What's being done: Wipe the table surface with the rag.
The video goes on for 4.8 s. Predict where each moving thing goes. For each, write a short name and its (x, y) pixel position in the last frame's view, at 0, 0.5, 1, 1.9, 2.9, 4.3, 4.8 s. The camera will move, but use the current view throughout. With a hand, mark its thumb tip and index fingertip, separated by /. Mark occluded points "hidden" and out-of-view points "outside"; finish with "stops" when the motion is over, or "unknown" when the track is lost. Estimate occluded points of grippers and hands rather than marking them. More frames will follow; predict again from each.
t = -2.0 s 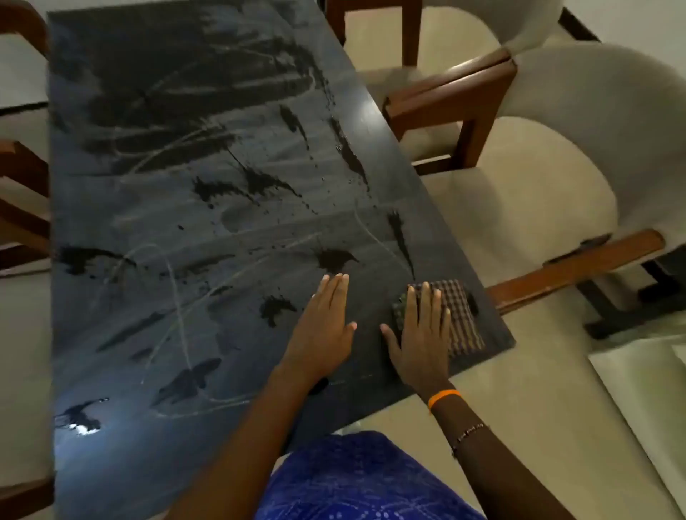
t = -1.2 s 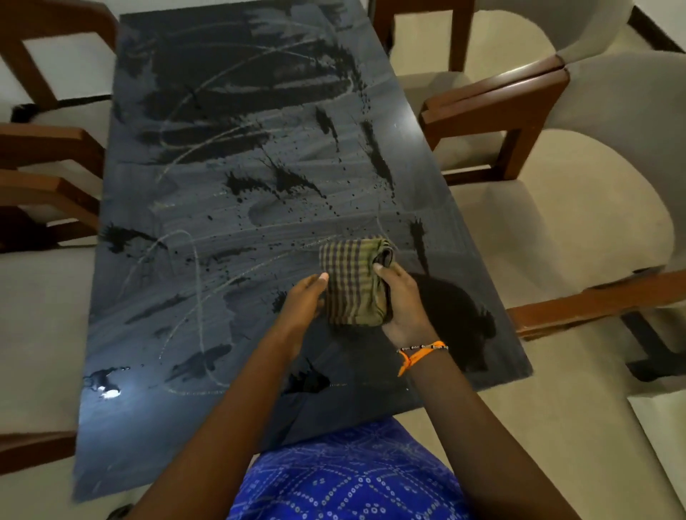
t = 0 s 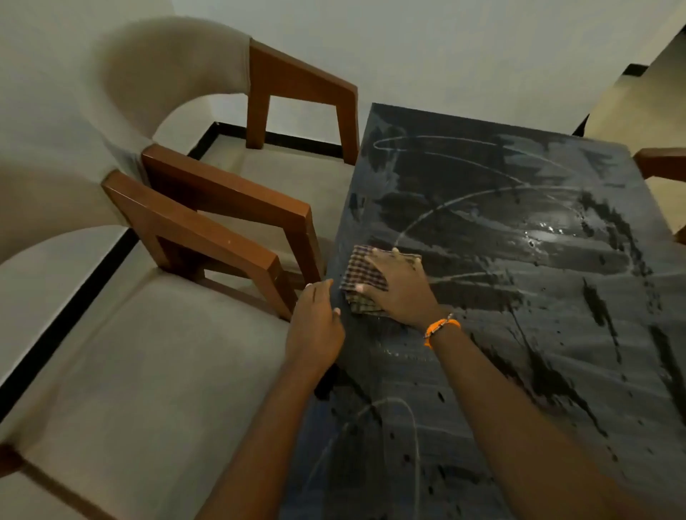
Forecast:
checkered rag: (381, 281) (381, 241) (494, 270) (583, 317) (649, 316) (627, 347) (401, 295)
left hand: (336, 306)/(330, 274) (349, 296)/(341, 261) (342, 299)/(342, 263) (403, 325)/(409, 294) (544, 347)/(537, 308) (565, 386)/(553, 346) (361, 352)/(347, 318)
right hand: (356, 286)/(366, 256) (350, 243)/(358, 213) (458, 258)/(477, 234) (544, 307)/(569, 284) (607, 294)/(633, 274) (583, 335)/(601, 303) (364, 300)/(374, 264)

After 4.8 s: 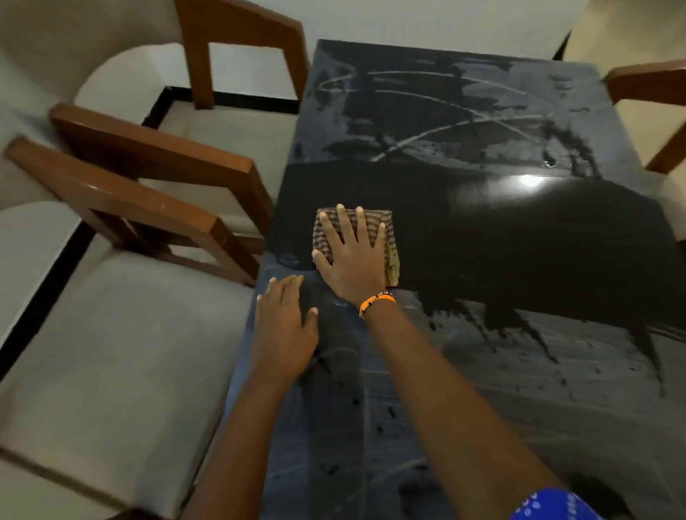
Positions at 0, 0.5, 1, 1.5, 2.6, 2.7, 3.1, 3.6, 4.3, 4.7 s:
checkered rag: (355, 244) (301, 222) (398, 283) (305, 296) (608, 343) (555, 326) (577, 338) outside outside (522, 384)
left hand: (311, 304)/(296, 272) (245, 332)/(244, 298) (243, 340)/(251, 310) (243, 348)/(252, 322) (480, 443)/(441, 359) (479, 443)/(442, 359) (586, 461)/(538, 371) (625, 465)/(589, 389) (626, 466)/(587, 384) (438, 437)/(406, 381)
right hand: (316, 253)/(324, 214) (265, 236)/(266, 199) (363, 296)/(371, 254) (263, 309)/(270, 265) (558, 328)/(584, 297) (510, 315)/(532, 280) (542, 352)/(542, 307) (667, 321)/(682, 286) (650, 418)/(674, 378) (473, 382)/(487, 335)

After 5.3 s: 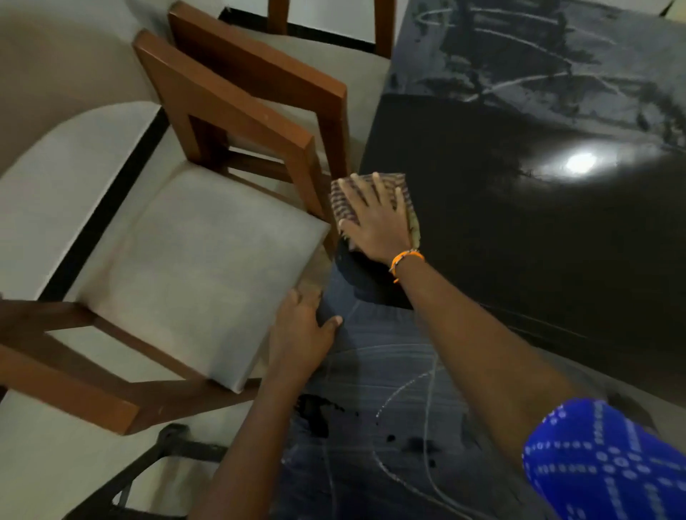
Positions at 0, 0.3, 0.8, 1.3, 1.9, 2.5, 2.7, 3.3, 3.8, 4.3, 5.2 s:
checkered rag: (374, 210) (369, 221) (460, 302) (414, 297) (570, 362) (615, 376) (614, 380) outside outside outside (350, 325)
left hand: (339, 316)/(319, 293) (326, 320)/(308, 291) (367, 347)/(323, 299) (326, 351)/(296, 301) (476, 404)/(479, 364) (544, 417)/(534, 386) (588, 436)/(575, 401) outside/(678, 440) (685, 479)/(678, 433) (630, 466)/(629, 414) (284, 400)/(291, 389)
right hand: (344, 222)/(344, 183) (339, 231)/(339, 194) (432, 316)/(432, 275) (375, 298)/(387, 257) (538, 372)/(539, 325) (572, 363)/(589, 330) (580, 393)/(575, 353) outside outside (663, 454)/outside (308, 349)/(303, 310)

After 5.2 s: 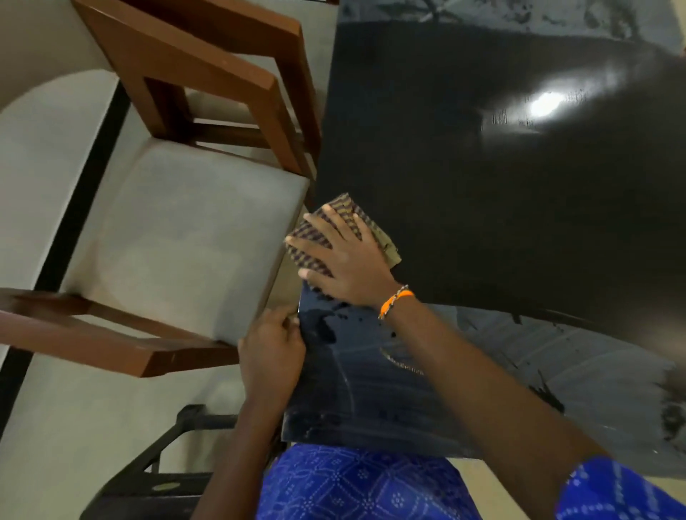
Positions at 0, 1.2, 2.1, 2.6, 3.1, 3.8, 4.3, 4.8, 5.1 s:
checkered rag: (340, 242) (482, 285) (618, 330) (509, 335) outside outside outside (578, 424) (428, 414)
left hand: (289, 318)/(294, 311) (290, 339)/(300, 337) (464, 393)/(469, 371) (451, 396)/(454, 373) (661, 437)/(663, 390) outside outside (505, 457)/(505, 449) (371, 449)/(359, 450)
right hand: (304, 270)/(293, 237) (440, 285)/(459, 251) (575, 328)/(602, 303) (474, 357)/(474, 311) outside outside outside (534, 426)/(554, 384) (384, 433)/(398, 381)

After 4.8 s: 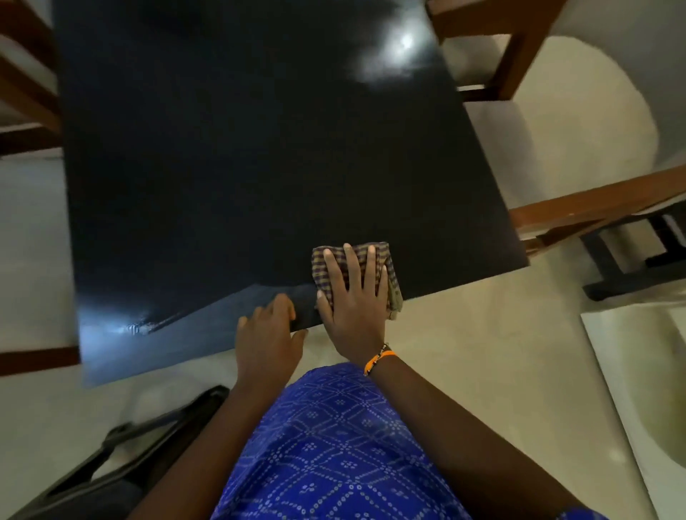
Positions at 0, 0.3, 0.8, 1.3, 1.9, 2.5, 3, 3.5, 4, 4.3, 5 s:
checkered rag: (355, 279) (227, 315) (118, 256) (119, 334) (274, 285) (182, 340) (358, 292) (505, 264) (548, 287) (491, 285) (216, 352)
left hand: (304, 325)/(293, 317) (184, 362)/(161, 364) (101, 396)/(84, 379) (68, 400)/(88, 375) (112, 394)/(126, 377) (155, 398)/(166, 382) (316, 344)/(326, 330) (397, 331)/(378, 314) (412, 339)/(386, 319) (388, 340)/(370, 321) (143, 408)/(142, 385)
right hand: (321, 292)/(332, 255) (188, 344)/(193, 297) (86, 287)/(66, 249) (97, 382)/(75, 352) (241, 297)/(249, 257) (173, 380)/(129, 361) (352, 329)/(319, 306) (490, 289)/(471, 263) (544, 295)/(572, 274) (491, 293)/(513, 272) (213, 382)/(220, 350)

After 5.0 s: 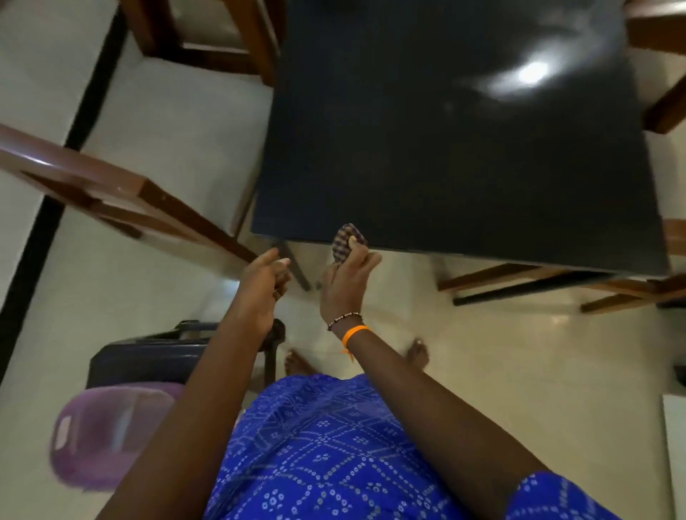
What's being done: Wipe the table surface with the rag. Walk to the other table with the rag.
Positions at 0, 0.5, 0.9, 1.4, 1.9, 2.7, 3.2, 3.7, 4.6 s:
checkered rag: (346, 244) (197, 246) (278, 214) (423, 213) (636, 232) (414, 223) (279, 218) (81, 207) outside
left hand: (284, 263)/(282, 250) (198, 284)/(205, 270) (235, 272)/(252, 263) (357, 268)/(373, 266) (485, 255)/(487, 250) (337, 258)/(342, 246) (199, 270)/(214, 260) (39, 198)/(91, 197) outside
right hand: (336, 269)/(349, 245) (206, 265)/(201, 235) (240, 230)/(249, 190) (394, 230)/(398, 195) (601, 232)/(618, 205) (360, 233)/(394, 191) (261, 239)/(240, 193) (104, 212)/(59, 193) outside

